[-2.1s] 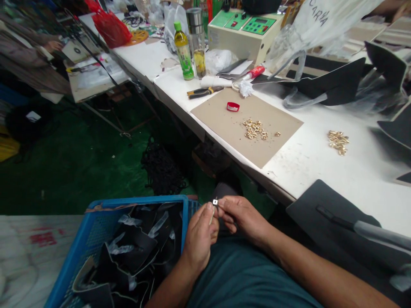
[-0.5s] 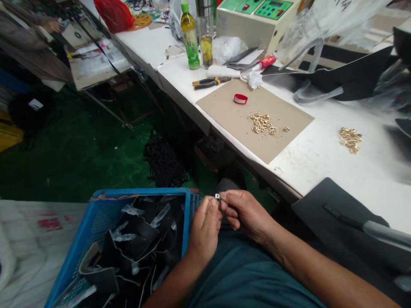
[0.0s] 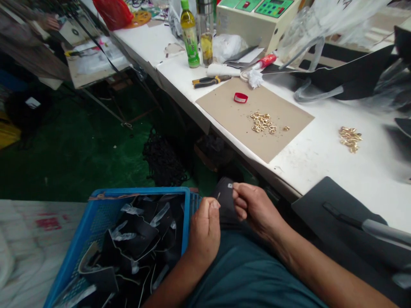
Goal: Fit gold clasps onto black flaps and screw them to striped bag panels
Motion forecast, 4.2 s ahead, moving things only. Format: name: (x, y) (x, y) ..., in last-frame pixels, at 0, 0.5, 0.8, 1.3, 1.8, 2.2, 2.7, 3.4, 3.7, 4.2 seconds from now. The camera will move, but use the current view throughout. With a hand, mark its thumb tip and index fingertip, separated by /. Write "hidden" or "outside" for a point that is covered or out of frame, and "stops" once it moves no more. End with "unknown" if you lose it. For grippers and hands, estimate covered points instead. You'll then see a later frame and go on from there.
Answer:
small square metal fitting: (230, 186) (222, 191) (227, 190) (248, 182) (223, 198) (241, 186) (245, 184) (225, 198) (244, 186) (238, 192)
awl with pale handle: (218, 198) (221, 198) (222, 199) (225, 204) stops
left hand: (216, 206)/(222, 213) (221, 208)/(225, 209) (221, 208)/(226, 208) (222, 210)/(226, 211) (223, 206)/(229, 210) (222, 215)/(227, 218) (221, 212)/(225, 214) (223, 207)/(228, 213) (221, 214)/(227, 223) (222, 211)/(227, 219)
right hand: (234, 182)/(236, 196) (230, 184)/(232, 197) (232, 187)/(236, 204) (245, 180)/(246, 192) (226, 194)/(227, 212) (245, 181)/(245, 193) (243, 182)/(245, 195) (227, 191)/(227, 207) (245, 182)/(246, 194) (240, 185)/(239, 199)

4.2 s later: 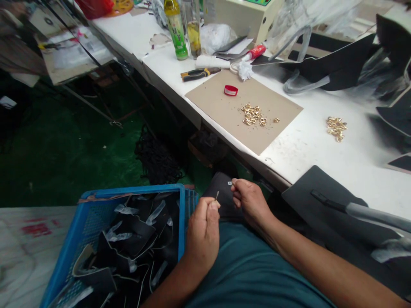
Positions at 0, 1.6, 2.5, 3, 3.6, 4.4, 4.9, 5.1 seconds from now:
small square metal fitting: (230, 183) (226, 181) (223, 188) (231, 179) (235, 174) (236, 179) (234, 176) (225, 190)
awl with pale handle: (216, 197) (219, 198) (218, 196) (220, 191) (228, 198) (222, 194) (225, 194) (218, 209)
left hand: (214, 202)/(220, 210) (218, 200)/(222, 212) (219, 199)/(223, 203) (220, 197)/(223, 201) (225, 201)/(228, 210) (223, 197)/(226, 207) (225, 197)/(228, 208) (224, 193)/(226, 203)
right hand: (232, 176)/(232, 190) (230, 178)/(232, 191) (228, 182)/(230, 199) (234, 175)/(235, 189) (237, 172)/(239, 184) (237, 174)/(239, 187) (237, 172)/(239, 186) (229, 185)/(235, 203)

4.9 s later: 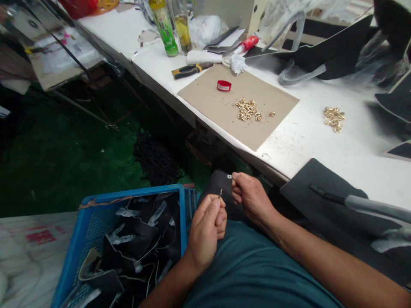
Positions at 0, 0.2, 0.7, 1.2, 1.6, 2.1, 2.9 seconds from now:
small square metal fitting: (229, 176) (220, 192) (223, 186) (217, 196) (217, 191) (222, 191) (223, 193)
awl with pale handle: (220, 195) (214, 211) (212, 209) (214, 200) (214, 205) (216, 206) (222, 202)
left hand: (220, 198)/(224, 209) (218, 195)/(222, 204) (218, 196)/(218, 201) (214, 193)/(219, 205) (217, 196)/(219, 207) (219, 194)/(220, 205) (219, 204)/(225, 207)
right hand: (232, 172)/(234, 186) (223, 186)/(231, 204) (226, 180)/(233, 198) (218, 187)/(224, 205) (220, 183)/(224, 200) (225, 183)/(230, 201) (226, 185)/(231, 205)

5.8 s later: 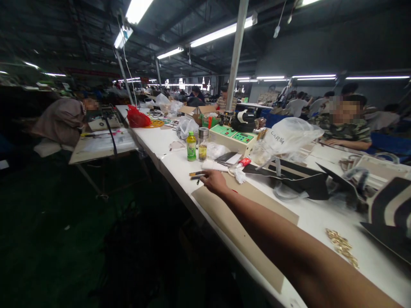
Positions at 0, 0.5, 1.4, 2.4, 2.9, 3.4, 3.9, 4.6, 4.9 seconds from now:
awl with pale handle: hidden (203, 247) (199, 199) (200, 188) (206, 184) stops
crumpled white cloth: (240, 175) (240, 175) (236, 174) (208, 180) stops
gold clasp: (285, 228) (285, 228) (285, 228) (285, 228) (285, 228) (285, 228) (285, 228) (282, 222) (325, 229)
right hand: (201, 178)/(200, 174) (253, 216)/(254, 223) (239, 173)/(238, 173) (265, 185)/(261, 186) outside outside outside (284, 227)/(280, 224) (331, 238)/(323, 233)

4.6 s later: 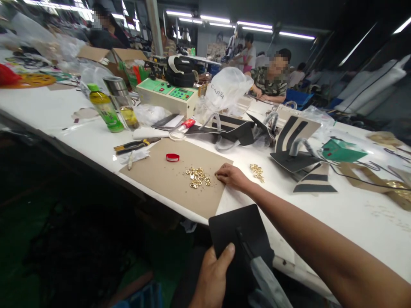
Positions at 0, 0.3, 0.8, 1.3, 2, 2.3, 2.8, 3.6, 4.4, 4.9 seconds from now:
striped bag panel with black back and wrapped handle: (250, 261) (254, 265) (331, 292) outside outside outside outside outside (306, 293) (311, 279)
gold clasp: (216, 175) (240, 169) (349, 282) outside outside outside outside hidden hidden hidden
left hand: (233, 242)/(237, 238) (236, 242)/(236, 233) (343, 291)/(318, 270) outside/(376, 307) outside outside outside (301, 242)/(292, 219) (306, 244)/(306, 236) (301, 243)/(302, 234)
right hand: (218, 177)/(215, 177) (243, 174)/(239, 173) (360, 291)/(357, 289) outside outside outside outside (307, 243)/(309, 248) (390, 307)/outside outside/(407, 279)

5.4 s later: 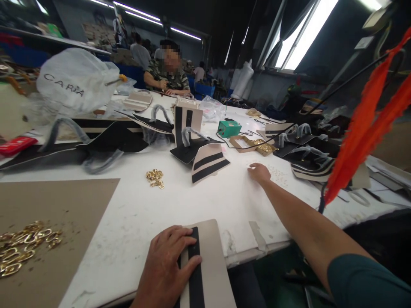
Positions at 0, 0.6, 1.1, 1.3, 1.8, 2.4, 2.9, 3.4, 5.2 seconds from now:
striped bag panel with black back and wrapped handle: (204, 278) outside outside outside outside outside outside outside outside
small gold screw: hidden hidden hidden (206, 239) (195, 255) (193, 258) (199, 248) (198, 252) (197, 251)
gray electric screwdriver: (315, 233) (315, 233) (315, 233) (315, 233) (315, 233) (315, 233) (314, 232) (314, 224) hidden
left hand: (194, 257)/(195, 245) (200, 263)/(197, 246) (202, 267)/(197, 249) (203, 266)/(197, 249) (203, 265)/(197, 250) (202, 263)/(200, 244) (203, 256)/(201, 242) (204, 262)/(201, 245) (202, 258)/(199, 250)
right hand: (248, 169)/(251, 168) (245, 183)/(245, 183) (238, 188)/(238, 189) (208, 241)/(210, 245) (198, 254)/(199, 255) (199, 251)/(200, 248) (314, 245)/(328, 238) (279, 240)/(282, 229) unknown

